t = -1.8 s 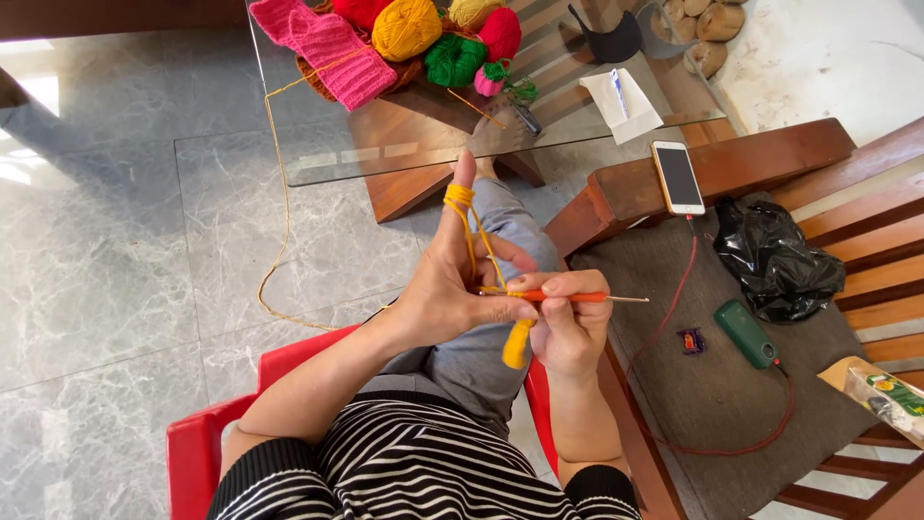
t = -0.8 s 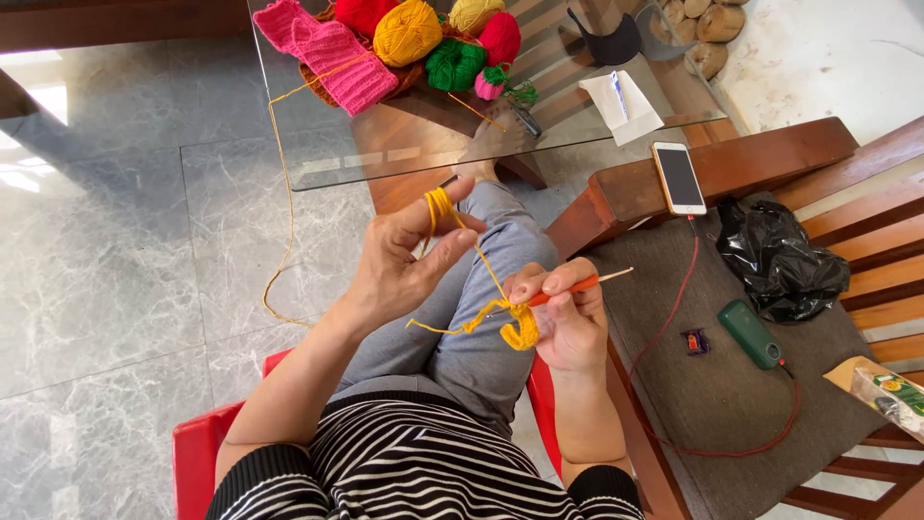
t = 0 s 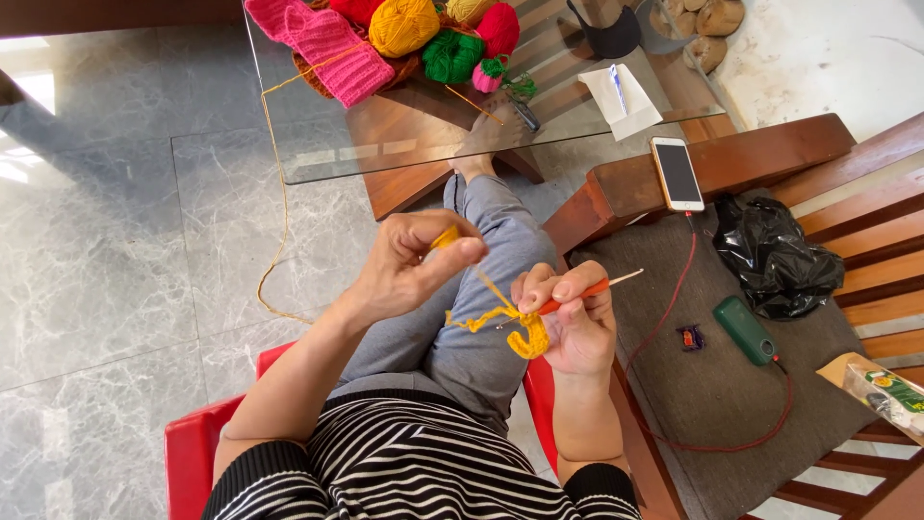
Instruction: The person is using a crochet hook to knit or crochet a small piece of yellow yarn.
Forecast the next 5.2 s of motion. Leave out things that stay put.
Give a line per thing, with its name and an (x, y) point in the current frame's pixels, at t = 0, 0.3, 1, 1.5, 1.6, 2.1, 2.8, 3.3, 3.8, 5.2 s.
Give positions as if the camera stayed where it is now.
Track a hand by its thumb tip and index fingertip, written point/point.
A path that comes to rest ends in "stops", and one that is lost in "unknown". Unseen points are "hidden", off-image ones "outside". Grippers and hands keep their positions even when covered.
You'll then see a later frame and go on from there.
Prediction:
orange-handled crochet hook: (569, 299) (567, 292) (535, 330) (564, 318) (568, 323) (579, 334) (552, 277) (583, 265) (572, 280) (569, 267)
small yellow crochet piece: (533, 332) (518, 318) (509, 287) (515, 310) (514, 308) (482, 328) (514, 289) (544, 293) (535, 310) (530, 295)
left hand: (480, 251)/(454, 276) (522, 341)/(526, 234) (529, 287)/(511, 218) (514, 299)/(507, 226) (511, 296)/(502, 225) (496, 297)/(501, 247) (503, 269)/(510, 253) (517, 279)/(510, 265) (469, 267)/(476, 195) (500, 321)/(464, 176)
right hand: (571, 303)/(562, 300) (563, 298)/(557, 292) (517, 302)/(517, 302) (543, 320)/(543, 309) (549, 324)/(548, 313) (573, 339)/(570, 327) (544, 277)/(538, 271) (575, 263)/(564, 260) (561, 283)/(551, 282) (563, 267)/(553, 262)

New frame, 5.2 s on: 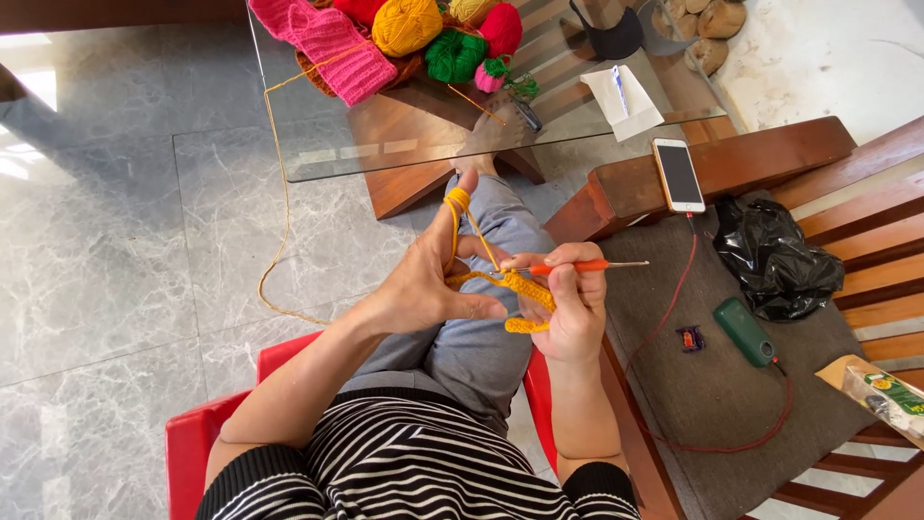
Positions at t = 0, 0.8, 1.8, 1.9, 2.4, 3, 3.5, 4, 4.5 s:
orange-handled crochet hook: (572, 267) (577, 274) (530, 327) (531, 322) (582, 331) (561, 306) (558, 312) (543, 325) (572, 321)
small yellow crochet piece: (533, 295) (539, 308) (507, 273) (513, 275) (527, 310) (514, 306) (522, 309) (513, 302) (519, 309)
left hand: (502, 320)/(467, 174) (500, 304)/(502, 209) (505, 277)/(473, 183) (510, 279)/(480, 186) (496, 296)/(491, 195) (511, 300)/(505, 219) (518, 291)/(501, 207) (512, 291)/(494, 200) (502, 286)/(488, 209)
right hand: (566, 267)/(556, 262) (571, 271)/(561, 269) (505, 301)/(512, 291) (508, 302)/(517, 294) (562, 321)/(561, 309) (543, 300)/(543, 290) (537, 303)/(541, 293) (518, 314)/(526, 310) (552, 304)/(554, 298)

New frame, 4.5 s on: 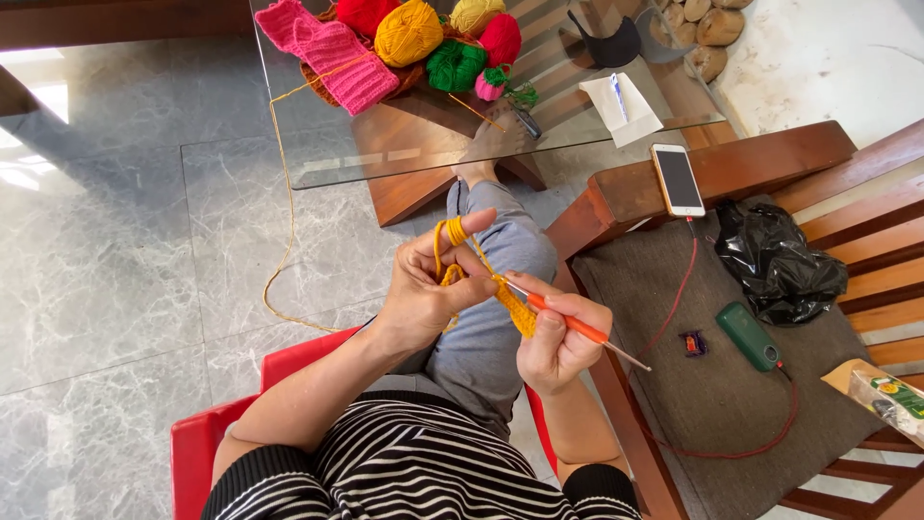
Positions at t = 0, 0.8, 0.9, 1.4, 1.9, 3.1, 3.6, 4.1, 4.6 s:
orange-handled crochet hook: (570, 322) (556, 298) (550, 290) (563, 290) (539, 319) (541, 349) (568, 349) (575, 324) (567, 341)
small yellow crochet piece: (518, 311) (521, 311) (525, 307) (527, 315) (510, 299) (500, 313) (479, 312) (452, 344) (448, 338)
left hand: (502, 288)/(487, 213) (509, 291)/(498, 236) (505, 287)/(497, 239) (522, 286)/(508, 223) (516, 300)/(510, 223) (501, 291)/(493, 249) (494, 289)/(486, 267) (481, 326)/(479, 302) (473, 309)/(457, 279)
right hand: (551, 306)/(553, 299) (532, 295)/(533, 290) (524, 290)/(523, 282) (545, 282)/(544, 274) (515, 312)/(520, 308) (521, 346)/(529, 335) (551, 349)/(551, 330) (562, 334)/(549, 324) (541, 343)/(542, 332)

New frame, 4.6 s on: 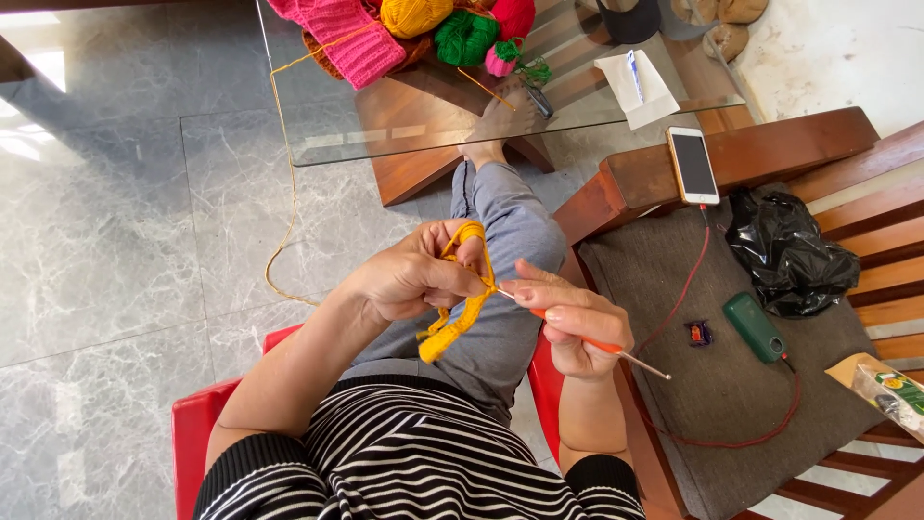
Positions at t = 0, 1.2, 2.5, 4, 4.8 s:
orange-handled crochet hook: (577, 332) (585, 295) (435, 225) (459, 244) (527, 312)
small yellow crochet piece: (453, 326) (467, 309) (410, 275) (418, 256) (483, 326)
left hand: (480, 296)/(464, 265) (496, 284)/(473, 263) (404, 247)/(407, 254) (431, 266)/(424, 274) (439, 283)/(415, 196)
right hand: (550, 334)/(551, 322) (565, 298)/(566, 289) (392, 294)/(404, 245) (434, 247)/(443, 222) (498, 308)/(500, 302)

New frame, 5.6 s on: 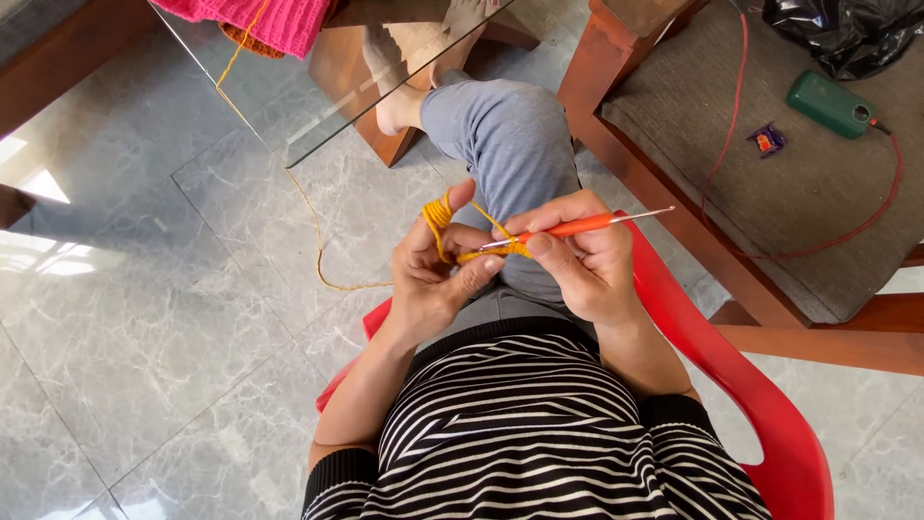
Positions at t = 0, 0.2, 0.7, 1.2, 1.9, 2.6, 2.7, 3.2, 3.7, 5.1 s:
orange-handled crochet hook: (575, 227) (573, 250) (574, 255) (573, 230) (575, 247) (531, 289) (533, 288) (552, 288) (558, 232) (569, 233)
small yellow crochet piece: (511, 247) (513, 250) (522, 253) (524, 264) (519, 266) (549, 243) (541, 235) (534, 238) (512, 257) (531, 277)
left hand: (502, 263)/(465, 185) (505, 258)/(474, 192) (507, 259)/(489, 197) (496, 265)/(489, 236) (493, 261)/(488, 230) (488, 245)/(480, 208) (504, 247)/(484, 204) (499, 256)/(480, 209) (502, 252)/(494, 232) (388, 228)/(420, 165)
right hand: (530, 237)/(533, 225) (528, 251)/(536, 237) (565, 255)/(570, 247) (553, 237)/(553, 232) (535, 252)/(542, 246) (496, 267)/(501, 262) (503, 260)/(507, 257) (514, 281)/(522, 271) (536, 236)/(541, 230) (552, 251)/(552, 242)

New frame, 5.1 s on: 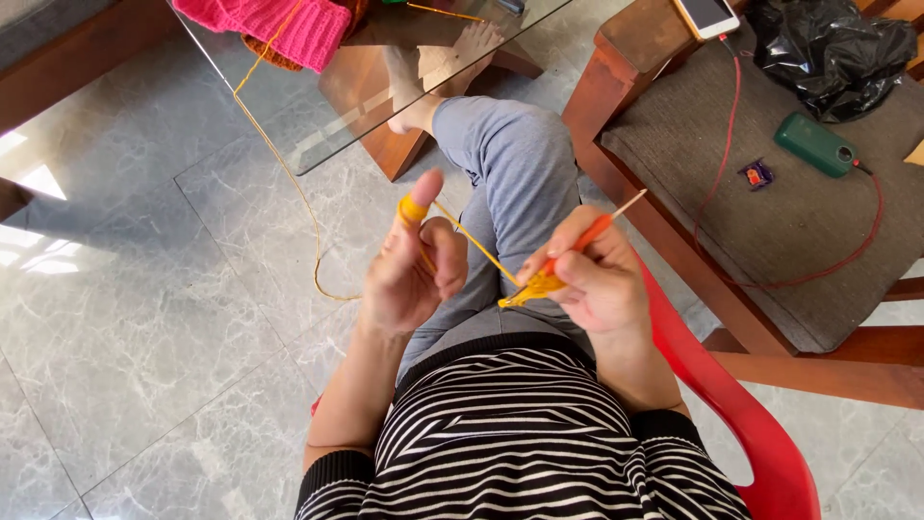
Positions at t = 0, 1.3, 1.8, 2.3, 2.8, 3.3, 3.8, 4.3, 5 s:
orange-handled crochet hook: (575, 247) (573, 268) (554, 299) (551, 298) (574, 312) (581, 265) (571, 275) (572, 267) (550, 330)
small yellow crochet piece: (537, 287) (521, 294) (511, 280) (504, 282) (518, 292) (524, 300) (515, 280) (521, 288) (559, 274)
left hand: (403, 233)/(436, 175) (425, 296)/(415, 301) (508, 283)/(472, 206) (499, 290)/(470, 211) (494, 289)/(483, 247) (495, 299)/(488, 263) (515, 298)/(509, 251) (497, 316)/(420, 167) (508, 290)/(404, 195)
right hand: (559, 263)/(558, 255) (541, 285)/(544, 276) (517, 291)/(527, 283) (516, 301)/(517, 295) (541, 304)/(555, 293) (565, 274)/(562, 267) (539, 277)/(544, 267) (543, 276)/(547, 265) (509, 303)/(510, 300)

